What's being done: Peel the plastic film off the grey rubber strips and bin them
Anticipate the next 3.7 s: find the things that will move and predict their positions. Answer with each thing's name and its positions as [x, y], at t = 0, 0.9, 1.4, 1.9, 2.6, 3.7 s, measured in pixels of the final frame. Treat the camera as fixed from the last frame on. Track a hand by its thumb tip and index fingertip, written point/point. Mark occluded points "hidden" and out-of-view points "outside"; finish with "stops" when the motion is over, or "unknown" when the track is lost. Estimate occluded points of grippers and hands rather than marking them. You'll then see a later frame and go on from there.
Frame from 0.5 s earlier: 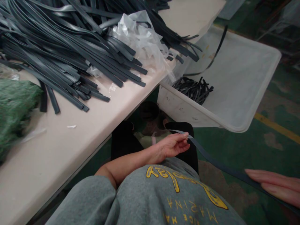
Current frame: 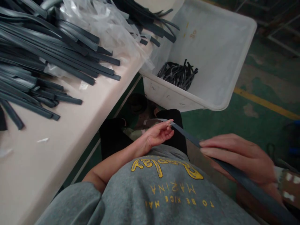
grey rubber strip: [211, 157] [191, 141] [193, 141] [183, 160] [192, 110] [225, 37]
left hand: [169, 123]/[172, 121] [173, 128]/[177, 126] [175, 129]/[179, 131] [161, 102]/[163, 99] [189, 121]/[191, 111] [150, 129]/[148, 118]
right hand: [208, 156]/[202, 153] [199, 153]/[196, 151] [201, 148]/[193, 146] unknown

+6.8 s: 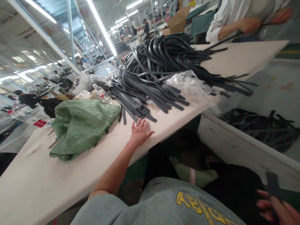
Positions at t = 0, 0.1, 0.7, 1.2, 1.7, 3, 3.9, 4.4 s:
grey rubber strip: hidden [264, 187] [270, 189] [279, 193] [280, 194] [200, 134] [235, 180] outside
clear plastic film strip: hidden hidden hidden hidden [206, 76] [191, 102] [209, 117] [276, 134]
left hand: [152, 131]/[149, 123] [154, 131]/[151, 123] [205, 131]/[203, 139] [223, 108]/[221, 110] [206, 77]/[209, 77] [192, 120]/[195, 121] [233, 166]/[242, 172] outside

